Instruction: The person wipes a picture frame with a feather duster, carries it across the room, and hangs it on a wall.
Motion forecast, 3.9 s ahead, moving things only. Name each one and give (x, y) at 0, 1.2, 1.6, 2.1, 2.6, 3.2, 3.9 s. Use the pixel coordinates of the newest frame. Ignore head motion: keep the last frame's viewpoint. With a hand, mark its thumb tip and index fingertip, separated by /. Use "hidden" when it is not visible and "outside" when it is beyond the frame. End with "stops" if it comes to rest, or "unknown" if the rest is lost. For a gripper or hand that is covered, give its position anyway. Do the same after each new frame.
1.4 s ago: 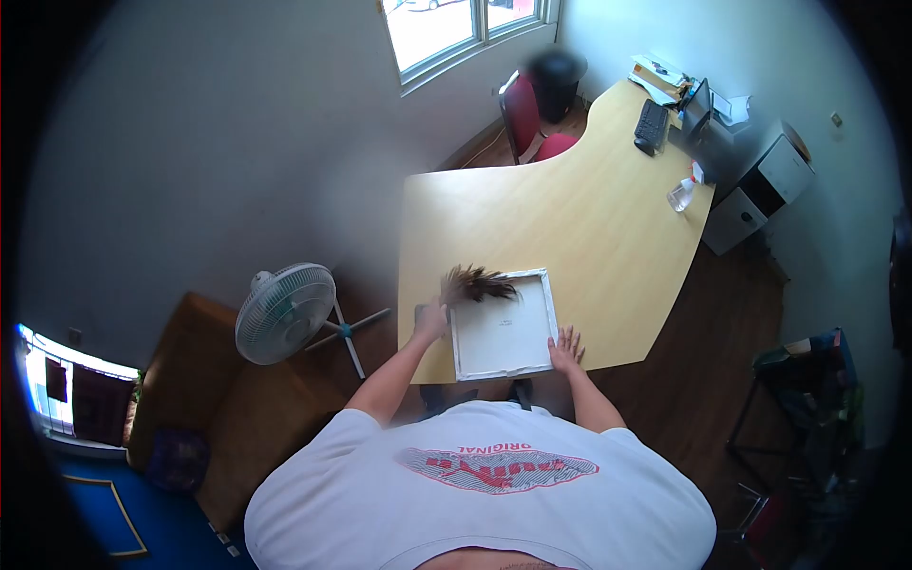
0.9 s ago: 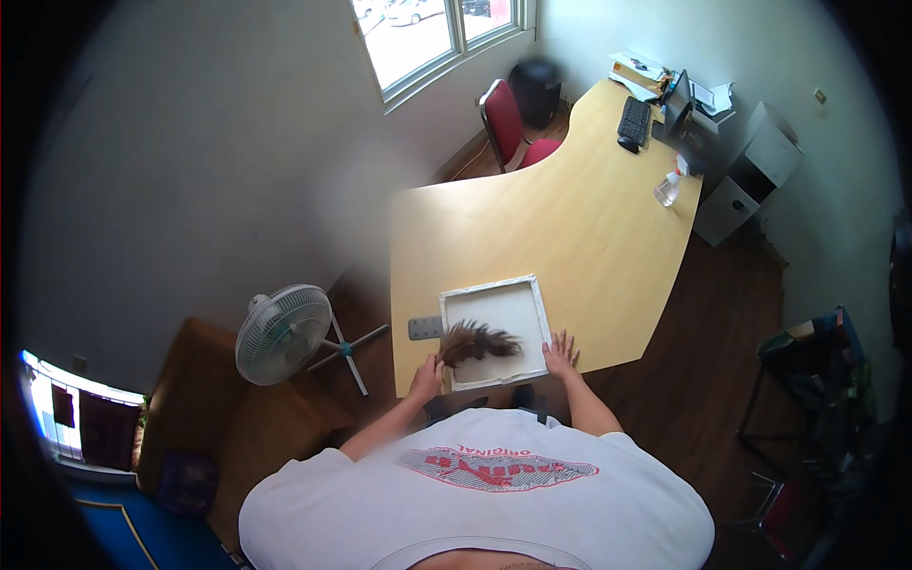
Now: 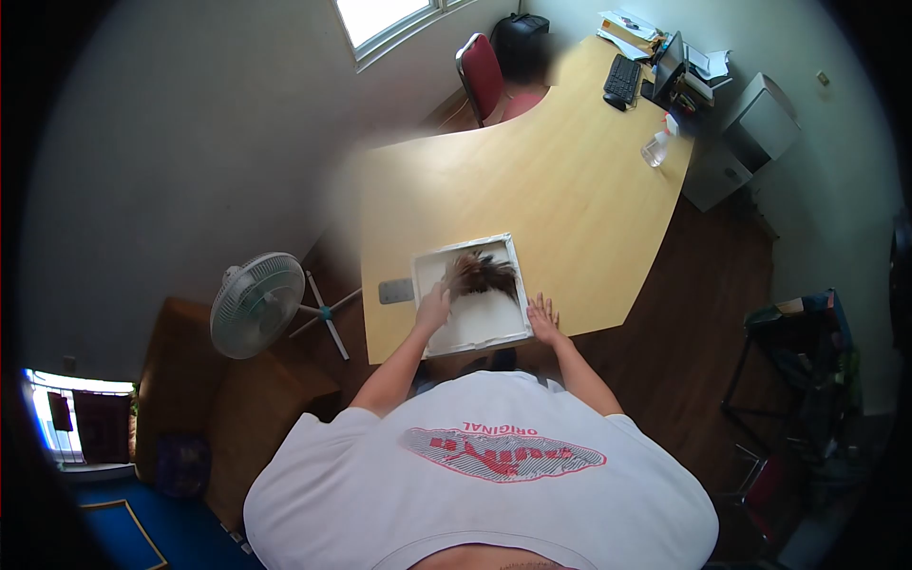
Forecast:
brown feather duster: (473, 275) (465, 283) (467, 310) (433, 245) (377, 297) (389, 275) (429, 282)
white-framed black portrait picture: (472, 295) (472, 295) (472, 295) (472, 295) (472, 295) (490, 308) (487, 351)
left hand: (448, 290)/(441, 285) (445, 313)/(438, 305) (446, 346)/(435, 338) (423, 284)/(411, 279) (367, 331)/(360, 330) (366, 306)/(356, 300) (412, 311)/(418, 310)
right hand: (526, 311)/(529, 297) (524, 311)/(529, 296) (525, 313)/(529, 297) (530, 311)/(530, 301) (517, 319)/(532, 303) (544, 340)/(553, 333) (512, 406)/(538, 399)

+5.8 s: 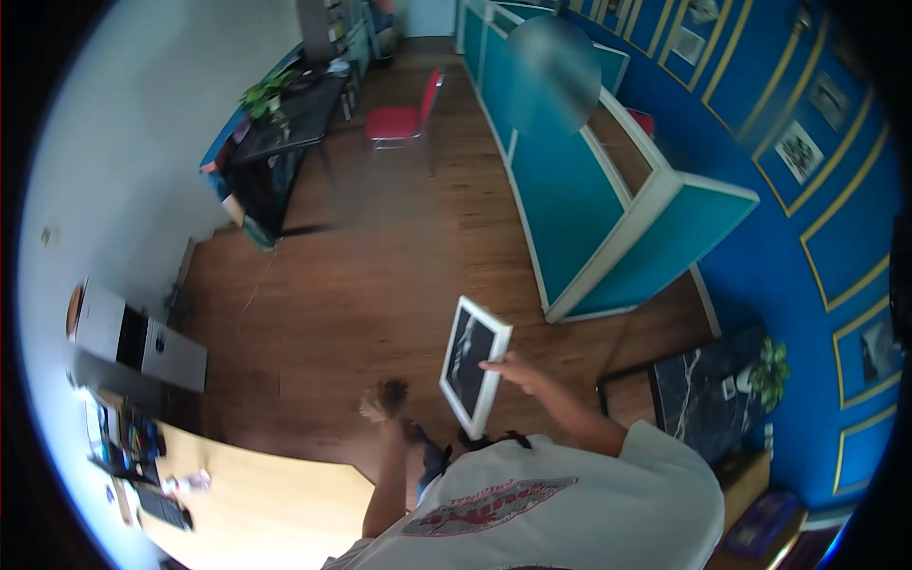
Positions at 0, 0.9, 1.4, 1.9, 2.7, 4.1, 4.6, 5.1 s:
brown feather duster: (389, 396) (595, 357) (629, 311) (692, 268) (730, 274) hidden hidden hidden
white-framed black portrait picture: (473, 365) (600, 456) (779, 301) (781, 278) (800, 269) (740, 184) (728, 153) (701, 133)
left hand: (400, 413)/(402, 414) (583, 370)/(579, 371) (624, 321)/(623, 318) (686, 272)/(683, 269) (729, 278)/(730, 279) (713, 196)/(713, 197) (703, 166)/(701, 167) (681, 149)/(682, 149)
right hand: (483, 364)/(486, 366) (601, 443)/(604, 451) (793, 304)/(792, 307) (793, 268)/(791, 275) (804, 277)/(807, 283) (760, 201)/(755, 198) (746, 169)/(741, 169) (722, 144)/(721, 149)

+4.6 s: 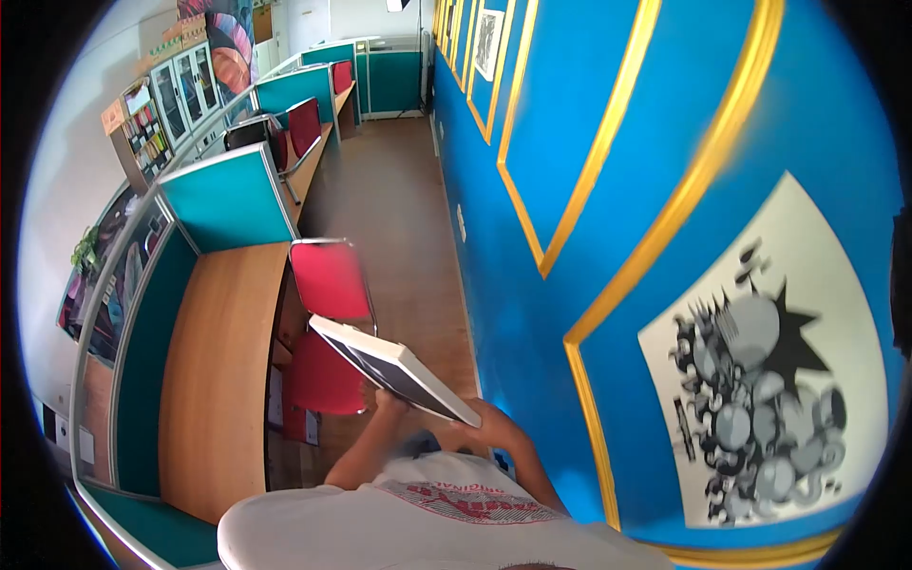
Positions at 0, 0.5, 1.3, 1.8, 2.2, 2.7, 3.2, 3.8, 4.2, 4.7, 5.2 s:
brown feather duster: hidden hidden (388, 192) (382, 151) (379, 128) (377, 107) (386, 88) (414, 63) (422, 48) (430, 35) (430, 29)
white-framed black portrait picture: (393, 372) (414, 239) (383, 146) (387, 112) (379, 91) (391, 72) (404, 54) (421, 38) (431, 28) (435, 21) (435, 14)
left hand: (380, 375)/(394, 367) (405, 300)/(419, 296) (378, 195)/(387, 192) (376, 160)/(384, 160) (376, 129)/(380, 132) (382, 106)/(386, 105) (391, 89)/(395, 88) (413, 63)/(412, 64) (421, 48)/(423, 48) (428, 32)/(432, 36) (432, 29)/(434, 29)
right hand: (454, 425)/(460, 408) (452, 305)/(466, 310) (415, 181)/(420, 184) (413, 139)/(419, 146) (401, 112)/(405, 117) (405, 92)/(408, 95) (415, 70)/(418, 73) (424, 54)/(424, 56) (430, 42)/(430, 45) (433, 33)/(434, 35) (433, 25)/(434, 28)

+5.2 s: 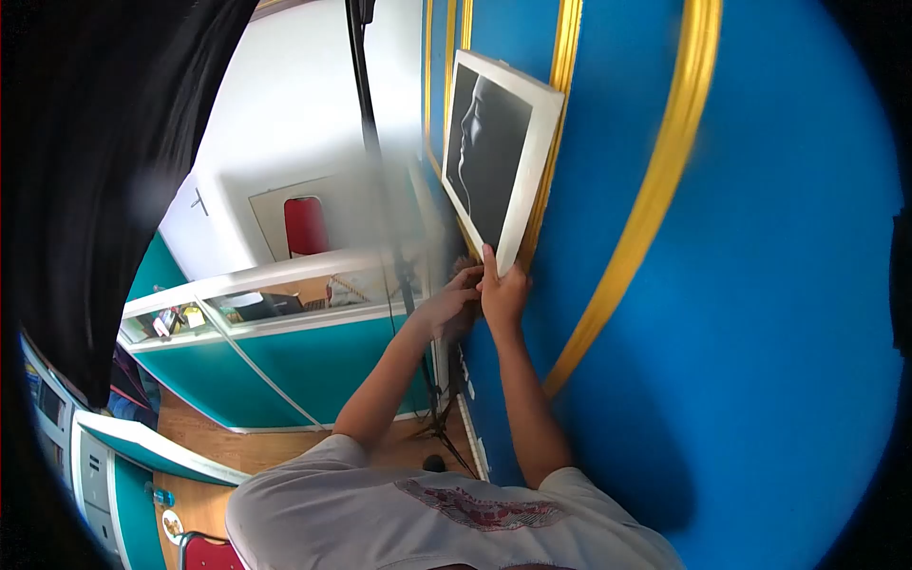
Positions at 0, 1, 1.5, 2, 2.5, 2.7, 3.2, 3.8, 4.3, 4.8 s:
brown feather duster: (465, 278) hidden hidden hidden (458, 197) (452, 190) (455, 182) stops
white-framed black portrait picture: (494, 157) (490, 123) (490, 128) (495, 130) stops
left hand: (485, 290)/(486, 271) (485, 234)/(477, 214) (475, 238)/(480, 233) (478, 226)/(481, 222) (476, 188)/(489, 195) (472, 179)/(486, 187) (476, 169)/(487, 175) stops
right hand: (485, 252)/(491, 266) (479, 190)/(481, 201) (483, 197)/(483, 206) (476, 208)/(473, 210) (473, 207)/(490, 190) (486, 205)/(501, 185) (486, 205)/(506, 182) (474, 208)/(507, 189) stops

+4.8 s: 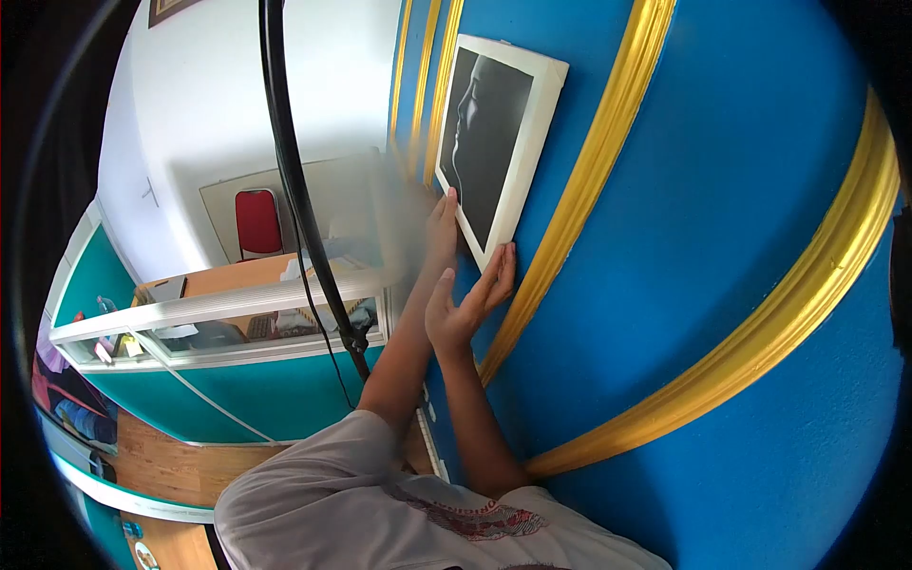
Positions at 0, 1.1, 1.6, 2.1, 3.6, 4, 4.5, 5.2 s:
brown feather duster: (426, 202) (426, 266) (423, 397) outside hidden hidden hidden hidden
left hand: (452, 188)/(458, 194) (456, 293)/(458, 283) (448, 444)/(452, 434) outside unknown
right hand: (455, 269)/(504, 247) (442, 283)/(456, 260) (426, 357)/(433, 341) outside unknown

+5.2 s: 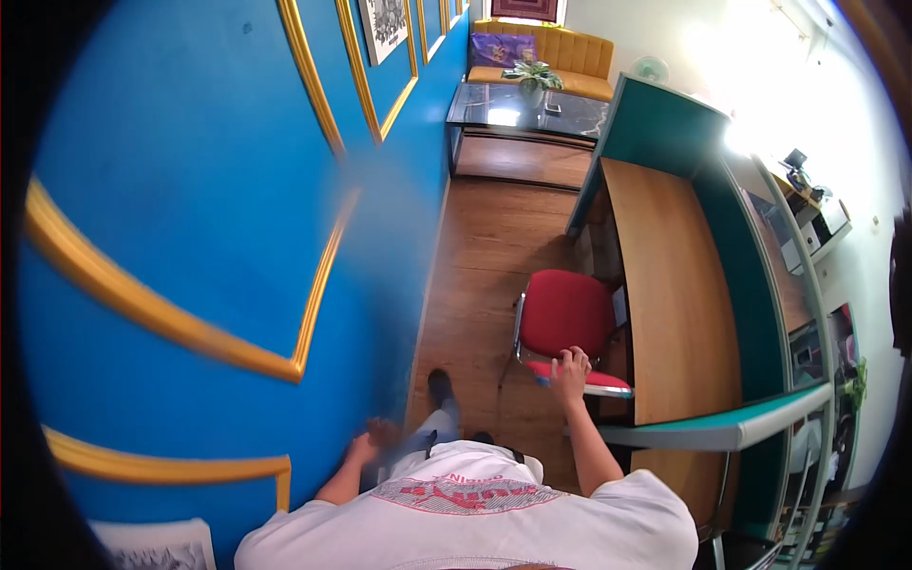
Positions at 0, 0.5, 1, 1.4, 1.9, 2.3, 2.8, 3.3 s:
brown feather duster: (380, 433) (425, 290) (479, 174) (519, 124) (577, 89) (620, 112) (654, 134) (671, 124)
left hand: (383, 437)/(377, 437) (420, 294)/(419, 289) (474, 179)/(471, 176) (520, 129)/(517, 126) (574, 91)/(574, 91) (612, 108)/(615, 111) (647, 127)/(649, 131) (666, 120)/(667, 121)
right hand: (558, 364)/(568, 353) (541, 343)/(545, 349) (551, 253)/(555, 260) (528, 84)/(535, 75) (591, 93)/(595, 101) (626, 94)/(624, 98) (657, 132)/(655, 137) (711, 148)/(709, 152)

